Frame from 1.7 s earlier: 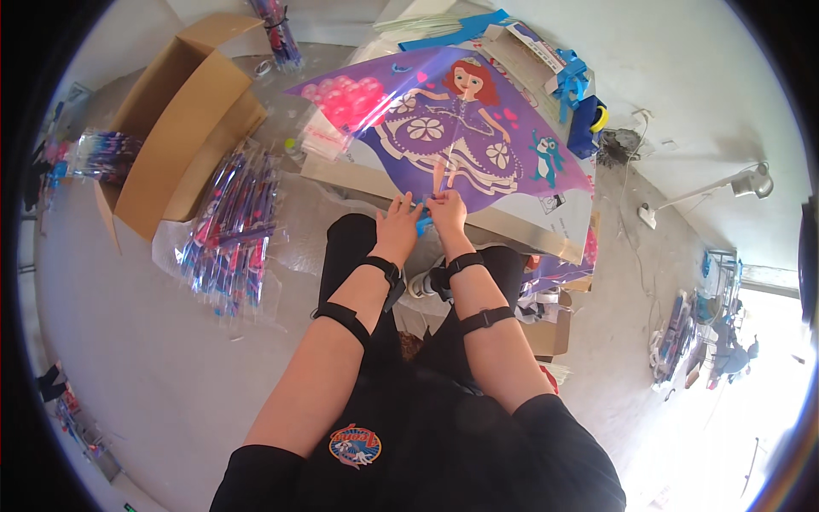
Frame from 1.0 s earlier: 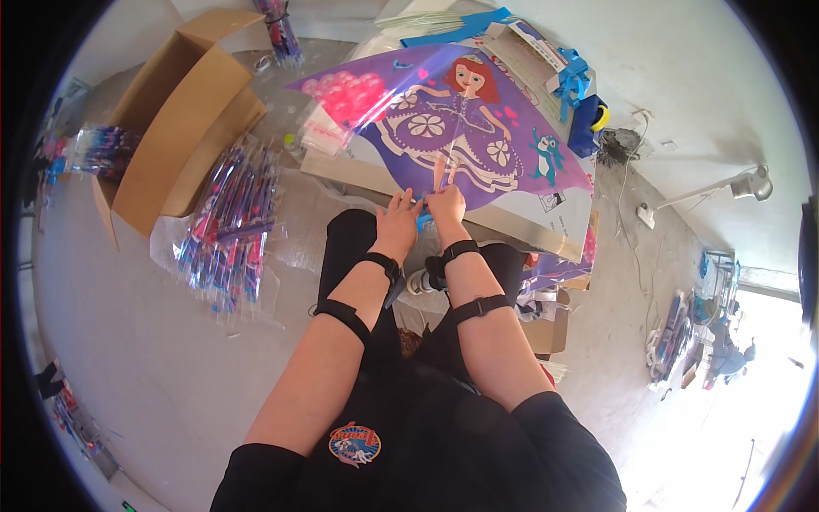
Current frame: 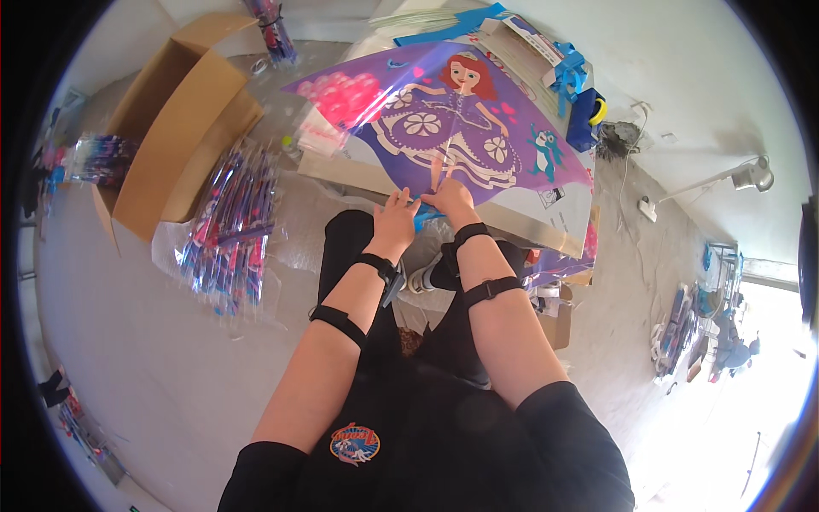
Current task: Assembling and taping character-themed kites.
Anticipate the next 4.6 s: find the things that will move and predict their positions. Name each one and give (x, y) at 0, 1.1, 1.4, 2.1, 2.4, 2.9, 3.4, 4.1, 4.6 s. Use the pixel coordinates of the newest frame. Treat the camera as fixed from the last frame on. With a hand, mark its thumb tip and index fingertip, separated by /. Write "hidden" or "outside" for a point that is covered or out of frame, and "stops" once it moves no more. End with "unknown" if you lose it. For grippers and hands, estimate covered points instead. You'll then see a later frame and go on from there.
single blue ribbon strip: hidden hidden (572, 93) (487, 98) (460, 128) (465, 135) stops
bundle of blue ribbons: (569, 73) (569, 73) (569, 73) (569, 73) (569, 73) (570, 69) (579, 69) (534, 284) (436, 363)
left hand: (402, 223)/(417, 200) (413, 170)/(409, 146) (418, 175)/(415, 150) (411, 179)/(409, 153) (412, 178)/(409, 153) (413, 179)/(409, 155) (414, 180)/(410, 156) (461, 222)/(469, 227) (414, 315)/(462, 302)
right hand: (422, 198)/(440, 202) (463, 178)/(460, 179) (558, 113)/(559, 106) (466, 158)/(457, 147) (477, 138)/(470, 128) (555, 84)/(553, 81) (599, 69)/(592, 63) (577, 270)/(563, 248) (445, 375)/(442, 358)

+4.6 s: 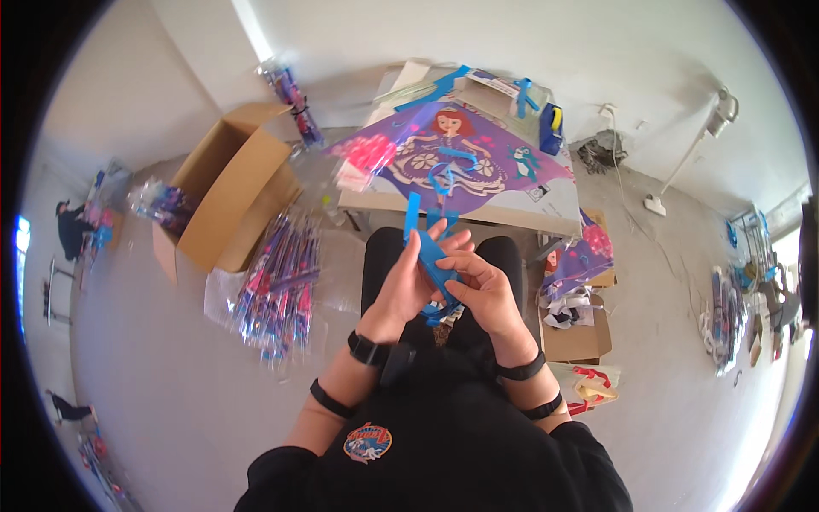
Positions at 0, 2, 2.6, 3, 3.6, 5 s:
bundle of blue ribbons: (434, 262) (476, 159) (472, 165) (445, 157) (427, 150) (452, 163)
left hand: (413, 230)/(451, 230) (478, 188)/(471, 167) (478, 192)/(499, 200) (463, 186)/(483, 200) (450, 197)/(462, 202) (470, 234)/(479, 213)
right hand: (448, 287)/(441, 267) (464, 219)/(471, 197) (468, 229)/(450, 222) (473, 225)/(478, 205) (466, 218)/(470, 151) (467, 233)/(480, 217)

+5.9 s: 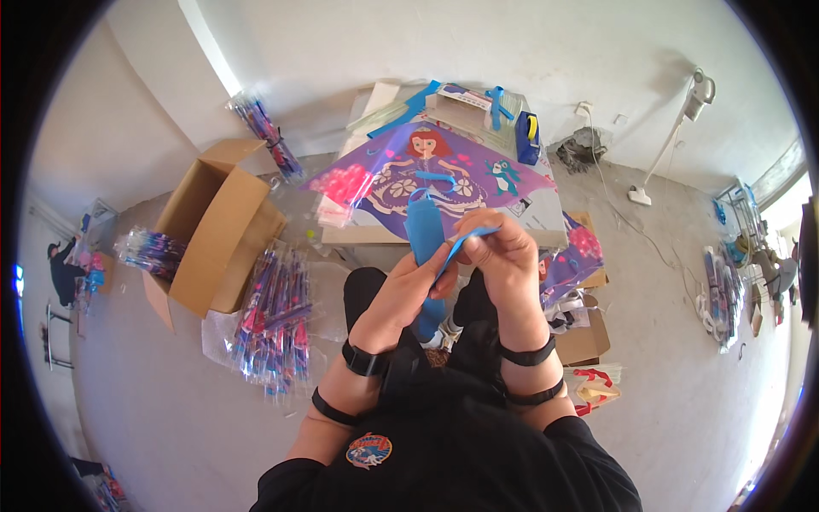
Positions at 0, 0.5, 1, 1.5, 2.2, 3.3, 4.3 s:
bundle of blue ribbons: (426, 237) (394, 265) (389, 249) (473, 264) (279, 268) (366, 236) (379, 159)
single blue ribbon strip: (463, 241) (544, 243) (548, 304) (425, 347) (538, 320) (464, 183) (437, 187)
left hand: (442, 243)/(464, 263) (407, 272)/(413, 283) (412, 252)/(418, 253) (502, 297)/(502, 295) (274, 245)/(287, 234) (379, 229)/(390, 234) (401, 139)/(419, 152)
right hand: (469, 243)/(467, 232) (697, 187)/(695, 183) (677, 231)/(674, 232) (493, 329)/(503, 275) (554, 265)/(554, 262) (470, 165)/(471, 167) (399, 281)/(392, 250)

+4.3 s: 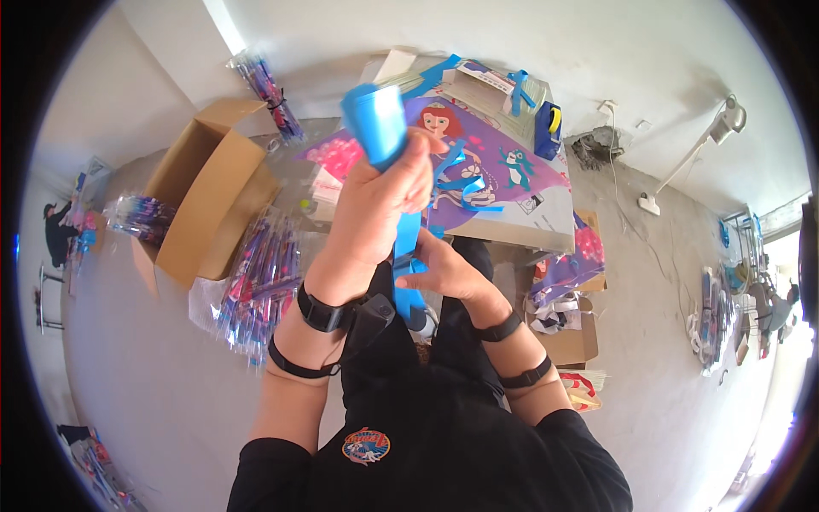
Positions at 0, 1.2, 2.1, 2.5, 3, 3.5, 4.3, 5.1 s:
bundle of blue ribbons: (388, 147) (452, 335) (487, 242) (489, 232) (479, 243) (501, 198) (527, 100) (522, 101)
single blue ribbon strip: (463, 186) (463, 186) (463, 186) (463, 186) (463, 186) (463, 186) (463, 186) (456, 119)
left hand: (419, 134)/(438, 150) (474, 392)/(497, 388) (485, 290)/(497, 267) (454, 234)/(465, 224) (466, 227)/(475, 216) (453, 219)/(446, 195) (406, 210)/(397, 191) (398, 195)/(388, 178)
right hand: (396, 285)/(392, 247) (443, 196)/(437, 188) (490, 199)/(484, 184) (514, 235)/(505, 219) (467, 254)/(455, 222) (498, 222)/(490, 228) (523, 109)/(532, 114) (461, 199)/(468, 194)

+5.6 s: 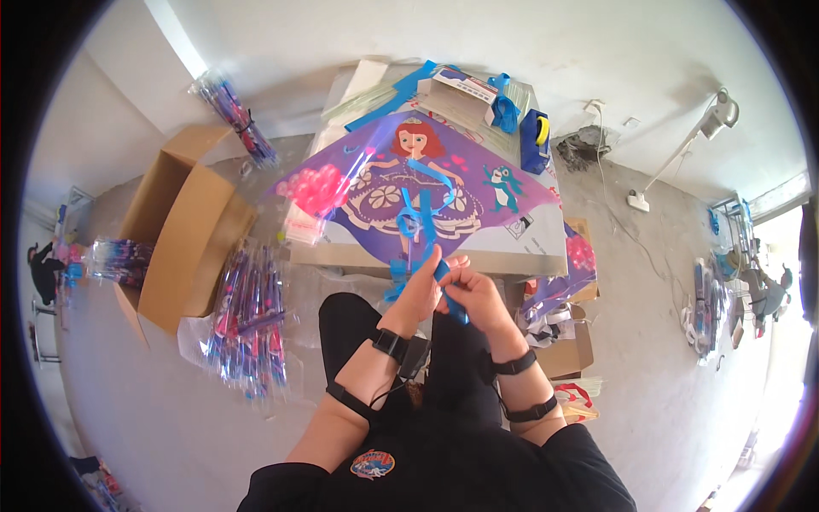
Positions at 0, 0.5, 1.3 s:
single blue ribbon strip: (433, 250) (413, 313) (414, 379)
left hand: (437, 248)/(464, 263) (364, 228)/(396, 219) (426, 374)/(440, 369)
right hand: (446, 288)/(441, 284) (473, 374)/(471, 373) (462, 353)/(428, 345)

